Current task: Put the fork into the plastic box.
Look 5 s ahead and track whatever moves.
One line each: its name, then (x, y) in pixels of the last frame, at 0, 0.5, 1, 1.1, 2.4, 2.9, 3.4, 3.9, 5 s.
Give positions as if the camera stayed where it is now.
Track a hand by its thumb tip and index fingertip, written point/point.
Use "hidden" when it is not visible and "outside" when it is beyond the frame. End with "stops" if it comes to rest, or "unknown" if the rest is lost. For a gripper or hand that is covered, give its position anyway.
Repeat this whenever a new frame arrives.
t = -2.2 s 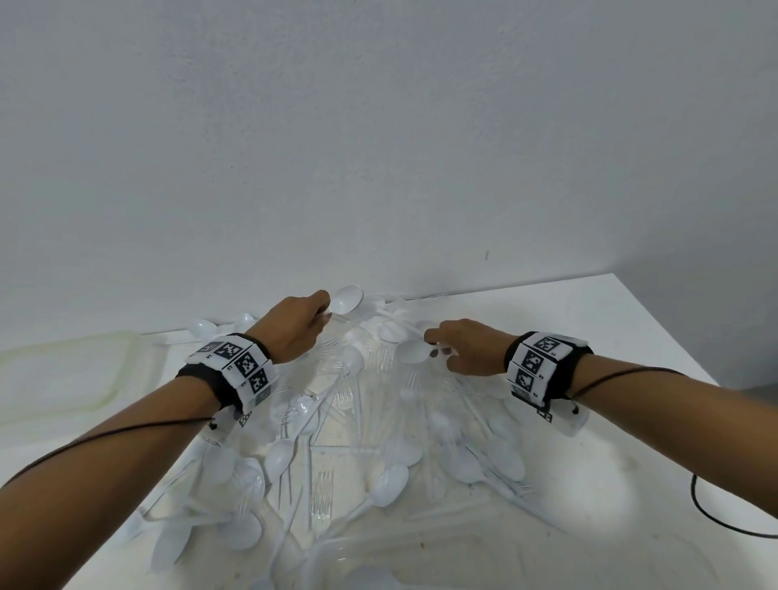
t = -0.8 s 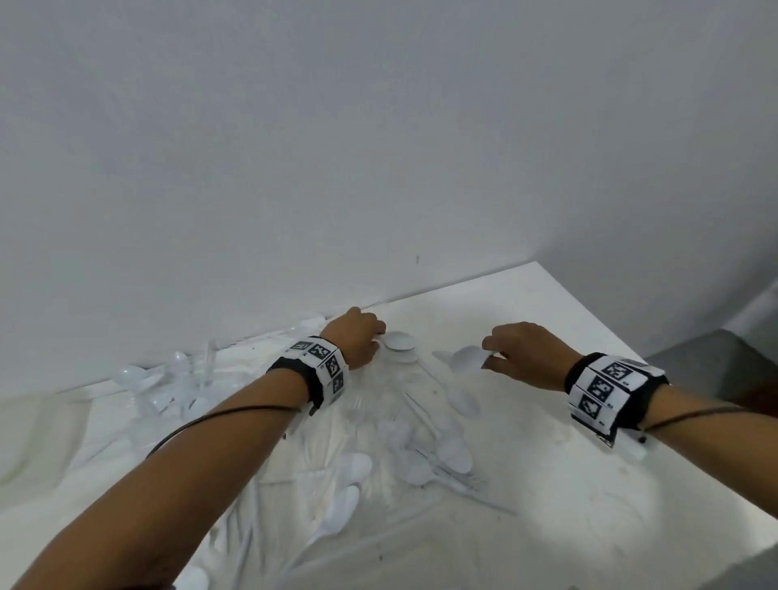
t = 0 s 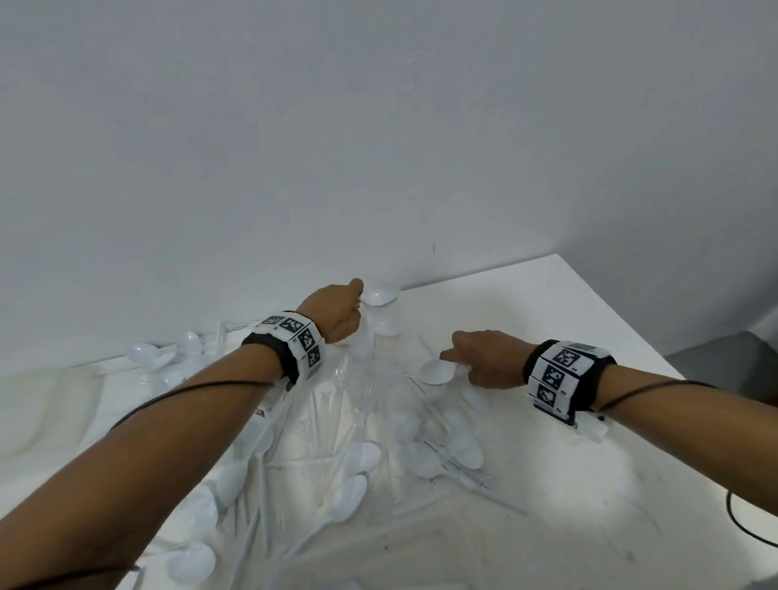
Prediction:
bunch of white plastic spoons: (377, 296) (389, 316) (366, 294) (345, 297) (362, 394) (347, 440) (341, 437) (336, 433) (348, 427)
small bunch of white plastic spoons: (439, 371) (452, 381) (473, 356) (472, 351) hidden hidden hidden hidden hidden
left hand: (353, 306)/(352, 302) (361, 322)/(366, 318) (347, 305)/(340, 302) (333, 316)/(326, 319) (345, 411)/(354, 416) (350, 373)/(346, 367) (321, 394)/(331, 365) (306, 394)/(328, 359) (329, 368)/(330, 358)
right hand: (476, 371)/(446, 367) (476, 373)/(458, 363) (496, 360)/(496, 361) (499, 356)/(505, 360) (358, 402)/(362, 399) (320, 434)/(326, 413) (332, 418)/(321, 438) (345, 400)/(329, 428) (333, 444)/(339, 439)

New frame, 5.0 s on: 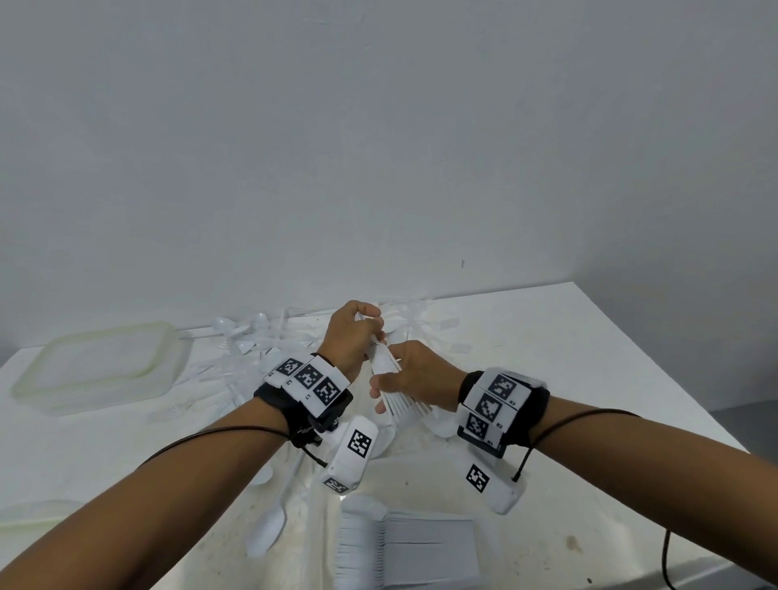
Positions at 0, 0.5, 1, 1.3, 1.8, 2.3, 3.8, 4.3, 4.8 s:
bunch of white plastic spoons: (388, 371) (395, 393) (410, 491) (402, 495) (393, 501) stops
left hand: (377, 328)/(379, 317) (382, 346)/(384, 348) (369, 503)/(378, 494) (348, 509)/(372, 503) (366, 510)/(376, 492) (369, 498)/(365, 504) (368, 505)/(373, 514) (365, 496)/(370, 497) (372, 493)/(386, 483)
right hand: (376, 381)/(380, 378) (382, 407)/(394, 410) (426, 502)/(424, 508) (420, 499)/(428, 502) (414, 496)/(418, 495) (441, 491)/(427, 495) (429, 482)/(424, 482) (427, 498)/(413, 494) (421, 510)/(421, 502)

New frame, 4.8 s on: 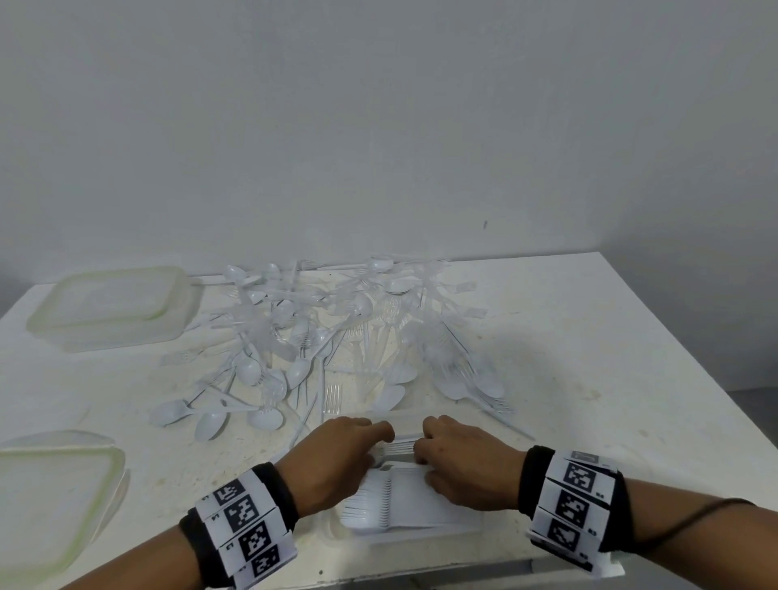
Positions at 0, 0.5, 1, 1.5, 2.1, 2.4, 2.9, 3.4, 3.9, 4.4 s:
bunch of white plastic spoons: hidden hidden hidden hidden hidden hidden hidden hidden (486, 379) (447, 369)
left hand: (380, 447)/(394, 438) (376, 459)/(397, 436) (384, 458)/(391, 440) (382, 458)/(391, 439) (387, 443)/(397, 424) (382, 443)/(397, 433) (367, 444)/(382, 442) (372, 443)/(386, 434) (308, 365)/(323, 367) (297, 371)/(312, 374)
right hand: (428, 466)/(428, 459) (435, 457)/(422, 443) (432, 467)/(422, 451) (437, 466)/(425, 452) (435, 470)/(430, 456) (435, 465)/(430, 457) (419, 465)/(418, 461) (417, 455)/(411, 450) (502, 363)/(471, 351) (445, 353)/(430, 332)

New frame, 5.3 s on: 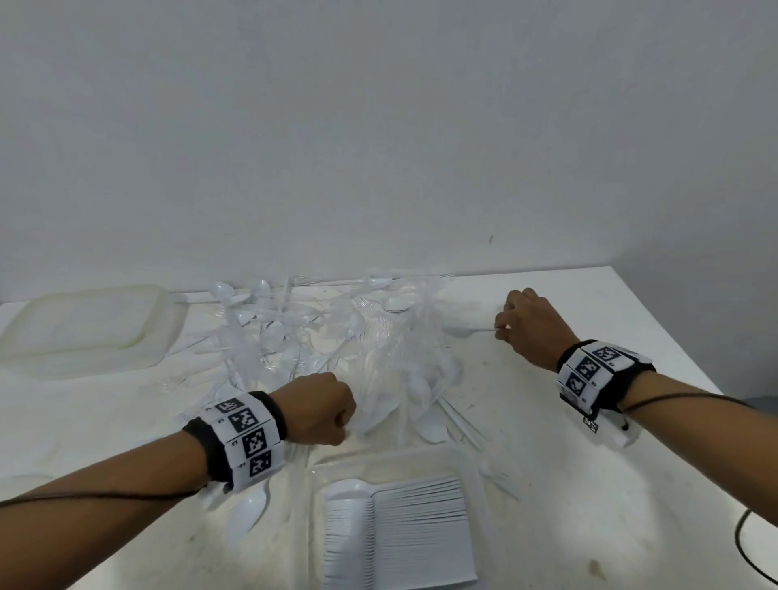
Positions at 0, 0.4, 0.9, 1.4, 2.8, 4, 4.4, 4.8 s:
bunch of white plastic spoons: (368, 416) (348, 367) (320, 372) (280, 390) (270, 350) (257, 371) stops
bunch of white plastic spoons: (468, 330) (453, 373) (422, 375) (430, 361) (412, 377) (416, 371) stops
left hand: (342, 426)/(327, 424) (341, 392)/(301, 388) (308, 390)/(275, 390) (238, 400)/(244, 405) (242, 371)/(251, 381) (238, 388)/(243, 394) stops
right hand: (505, 344)/(509, 341) (459, 394)/(472, 396) (433, 396)/(447, 391) (469, 382)/(473, 385) (426, 411)/(443, 403) (428, 407)/(444, 385) (427, 416)/(445, 394) (433, 402)/(448, 395)

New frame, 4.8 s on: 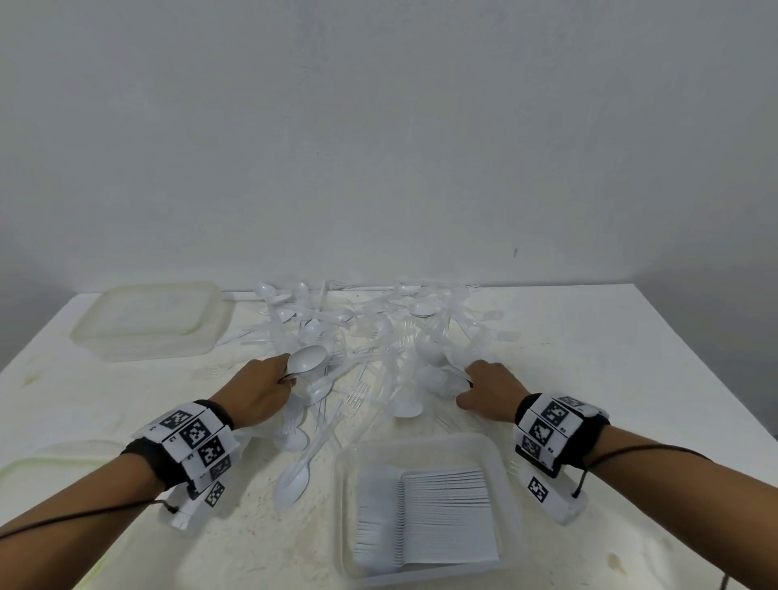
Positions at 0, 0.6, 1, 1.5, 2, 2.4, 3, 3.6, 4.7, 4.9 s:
bunch of white plastic spoons: (304, 361) (307, 362) (309, 359) (315, 352) (314, 357) (330, 398) (326, 425) (359, 347) (376, 337) (369, 339)
bunch of white plastic spoons: (445, 369) (459, 337) (445, 334) (463, 325) (442, 382) (448, 369) (464, 352) (474, 346) (484, 350) (471, 357)
left hand: (288, 374)/(287, 384) (291, 375)/(293, 382) (293, 372)/(296, 380) (302, 368)/(305, 374) (306, 378)/(294, 386) (315, 414)/(302, 421) (298, 428)/(313, 423) (359, 377)/(340, 362) (364, 348)/(347, 350) (358, 354)/(345, 362)
right hand: (459, 399)/(473, 392) (464, 372)/(471, 381) (447, 363)/(460, 384) (467, 351)/(469, 364) (455, 411)/(470, 396) (465, 395)/(479, 390) (477, 373)/(488, 377) (482, 369)/(498, 373) (495, 377)/(513, 372) (479, 383)/(493, 374)

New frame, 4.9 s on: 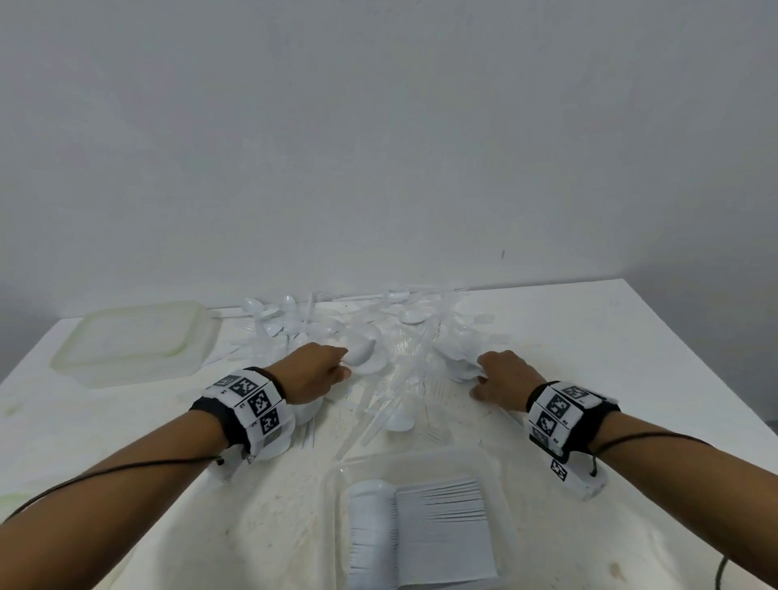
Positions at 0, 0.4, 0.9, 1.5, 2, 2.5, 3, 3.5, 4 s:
bunch of white plastic spoons: (356, 352) (375, 394) (377, 392) (335, 359) (306, 348) (329, 406) (353, 398) (326, 348) (372, 316)
bunch of white plastic spoons: (462, 364) (465, 359) (501, 319) (463, 344) (454, 359) (457, 366) (473, 370) (469, 353) (415, 309)
left hand: (346, 367)/(333, 376) (348, 406)/(363, 393) (361, 407)/(357, 400) (311, 367)/(306, 372) (293, 364)/(280, 372) (309, 425)/(323, 415) (342, 413)/(329, 416) (307, 376)/(312, 368) (368, 331)/(383, 328)
right hand: (472, 390)/(486, 380) (477, 381)/(493, 378) (509, 338)/(505, 348) (498, 348)/(473, 346) (486, 360)/(468, 355) (483, 369)/(471, 362) (493, 382)/(489, 373) (481, 375)/(489, 383) (401, 332)/(405, 335)

